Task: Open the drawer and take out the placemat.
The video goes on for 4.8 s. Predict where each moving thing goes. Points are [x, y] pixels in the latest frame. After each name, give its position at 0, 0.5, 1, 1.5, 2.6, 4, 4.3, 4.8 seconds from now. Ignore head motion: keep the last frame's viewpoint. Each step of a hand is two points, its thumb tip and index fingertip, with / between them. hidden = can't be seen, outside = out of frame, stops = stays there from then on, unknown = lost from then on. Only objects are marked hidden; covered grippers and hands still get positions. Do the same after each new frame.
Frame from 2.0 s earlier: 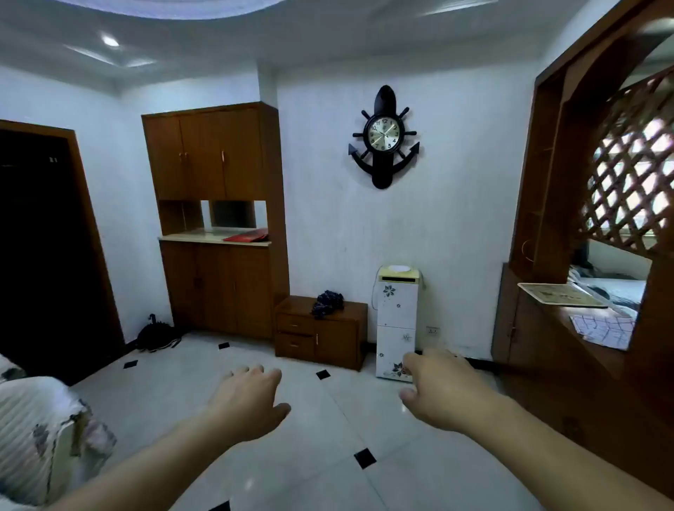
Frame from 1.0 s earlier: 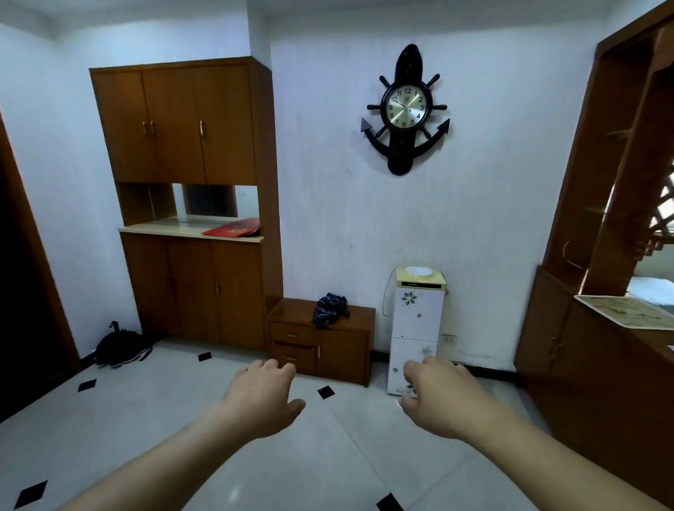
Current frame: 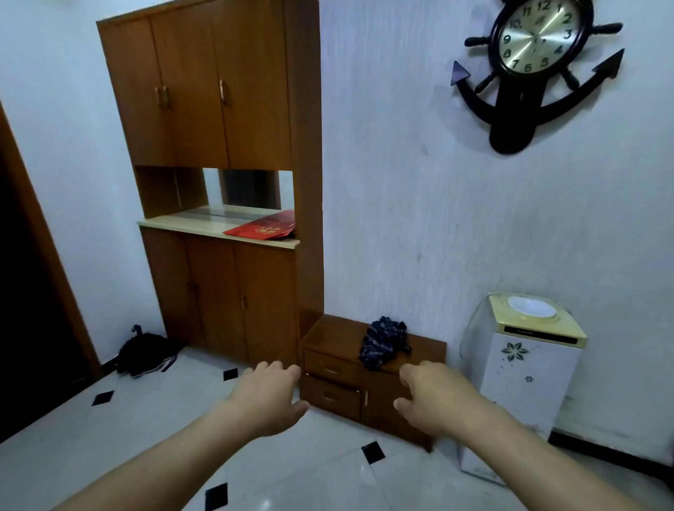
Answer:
left hand: [313, 399]/[299, 377] [324, 300]/[318, 293] [320, 271]/[314, 268] [315, 287]/[314, 285] [327, 369]/[330, 364] [317, 374]/[315, 376] [317, 366]/[311, 366] [314, 372]/[306, 372]
right hand: [392, 394]/[402, 387] [368, 299]/[376, 300] [345, 265]/[350, 267] [333, 283]/[339, 284] [327, 364]/[333, 359] [321, 374]/[322, 380] [334, 370]/[336, 374] [335, 372]/[331, 373]

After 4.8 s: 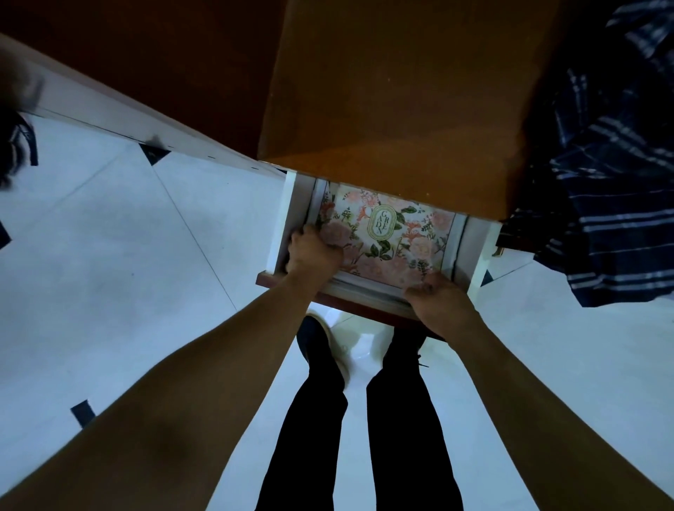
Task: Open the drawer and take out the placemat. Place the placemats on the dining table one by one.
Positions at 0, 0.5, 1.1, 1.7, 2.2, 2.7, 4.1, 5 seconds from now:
pink floral placemat: [381, 234] [384, 230] [364, 254] [327, 423] hidden hidden hidden outside
left hand: [340, 249]/[315, 234] [324, 236]/[309, 235] [288, 277]/[290, 278] [153, 462]/[153, 448] unknown
right hand: [417, 295]/[405, 309] [414, 289]/[420, 286] [431, 293]/[434, 302] [540, 496]/outside unknown

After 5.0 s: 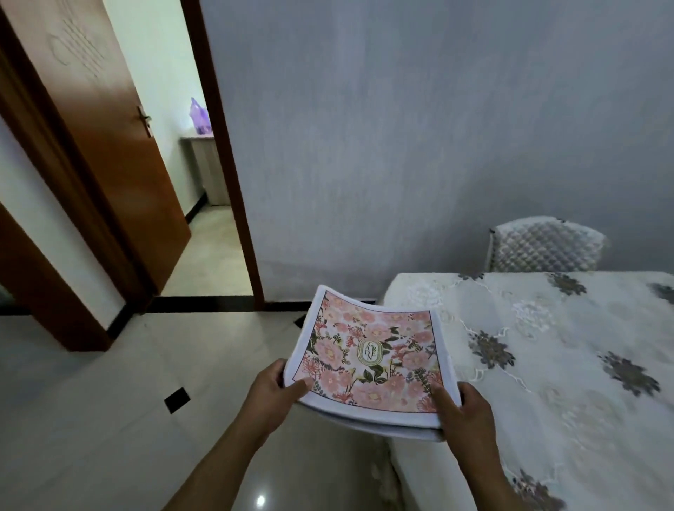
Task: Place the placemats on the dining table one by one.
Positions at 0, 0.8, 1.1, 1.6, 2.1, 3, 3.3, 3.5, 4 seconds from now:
pink floral placemat: [371, 354] [483, 326] [481, 326] [454, 350] [454, 356] [490, 343] [523, 378] [544, 475] outside
left hand: [310, 381]/[308, 369] [434, 303]/[437, 300] [438, 298]/[441, 296] [408, 323]/[408, 321] [403, 326]/[406, 321] [447, 308]/[444, 306] [467, 327]/[458, 322] [476, 388]/[463, 380] outside
right hand: [433, 387]/[447, 411] [501, 377]/[498, 394] [481, 375]/[474, 385] [439, 396]/[438, 408] [435, 406]/[441, 422] [484, 418]/[471, 414] [515, 486]/[495, 485] outside unknown

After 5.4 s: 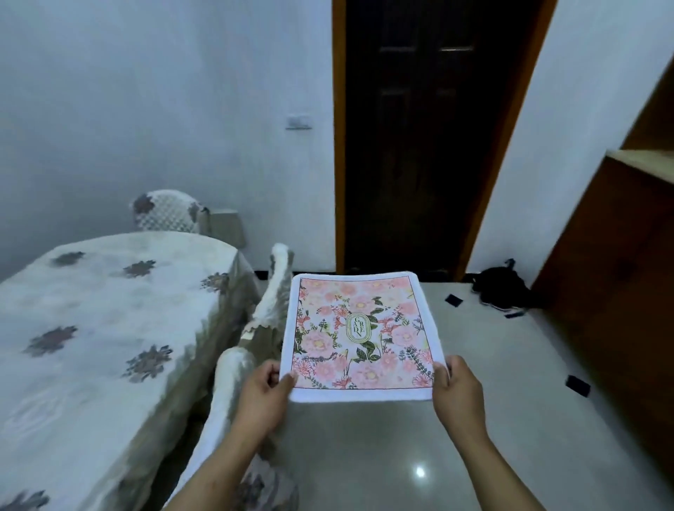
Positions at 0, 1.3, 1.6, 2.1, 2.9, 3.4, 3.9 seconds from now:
pink floral placemat: [360, 332] [200, 261] [179, 272] [169, 309] [175, 317] [175, 315] [178, 323]
left hand: [294, 376]/[289, 383] [203, 270]/[205, 276] [178, 277]/[180, 277] [176, 302]/[181, 303] [189, 295]/[172, 300] [175, 292]/[157, 296] [144, 293]/[126, 299]
right hand: [441, 367]/[442, 380] [246, 224]/[252, 225] [219, 232]/[224, 233] [204, 262]/[209, 262] [193, 287]/[180, 288] [180, 275]/[169, 279] [140, 290]/[126, 291]

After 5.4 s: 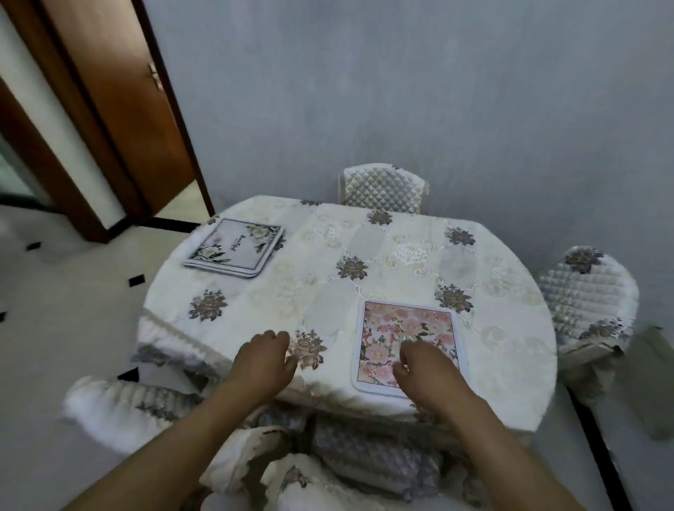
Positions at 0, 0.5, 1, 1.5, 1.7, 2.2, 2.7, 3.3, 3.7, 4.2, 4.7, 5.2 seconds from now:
left hand: [297, 354]/[284, 347] [143, 491]/[122, 486] outside outside outside outside outside [18, 222]/[24, 222] [112, 201]/[117, 201] [196, 200]/[203, 199] [228, 219]/[236, 217] [235, 213]/[235, 212]
right hand: [395, 358]/[405, 365] [296, 432]/[308, 430] outside outside outside outside outside [77, 234]/[89, 238] [152, 221]/[153, 224] [192, 243]/[187, 245] [212, 255]/[217, 264] [218, 251]/[213, 268]

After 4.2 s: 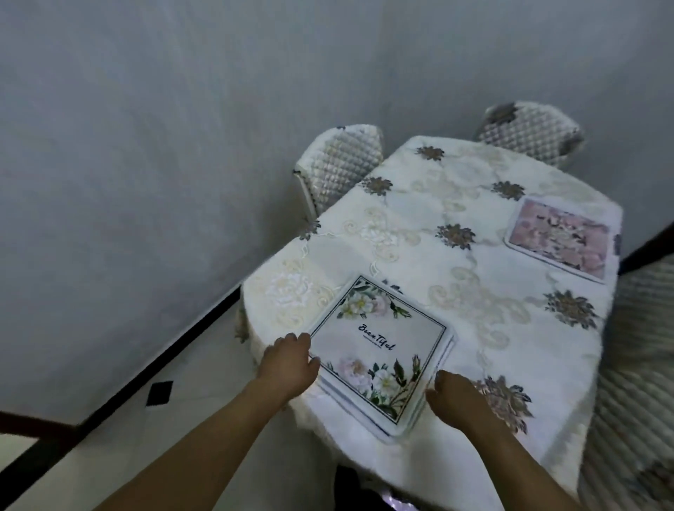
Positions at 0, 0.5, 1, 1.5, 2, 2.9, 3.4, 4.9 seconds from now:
white floral "Beautiful" placemat: [375, 342] [376, 342] [376, 342] [385, 328] [346, 277] [276, 188] [307, 156] [401, 171]
left hand: [318, 357]/[306, 349] [328, 334]/[314, 323] [322, 317]/[318, 317] [331, 304]/[326, 307] [283, 268]/[275, 271] [220, 173]/[212, 172] [265, 135]/[262, 136] [411, 144]/[410, 141]
right hand: [428, 389]/[439, 395] [417, 373]/[434, 371] [410, 363]/[434, 380] [446, 340]/[444, 354] [406, 281]/[405, 297] [317, 188]/[311, 202] [338, 156]/[330, 166] [387, 184]/[377, 179]

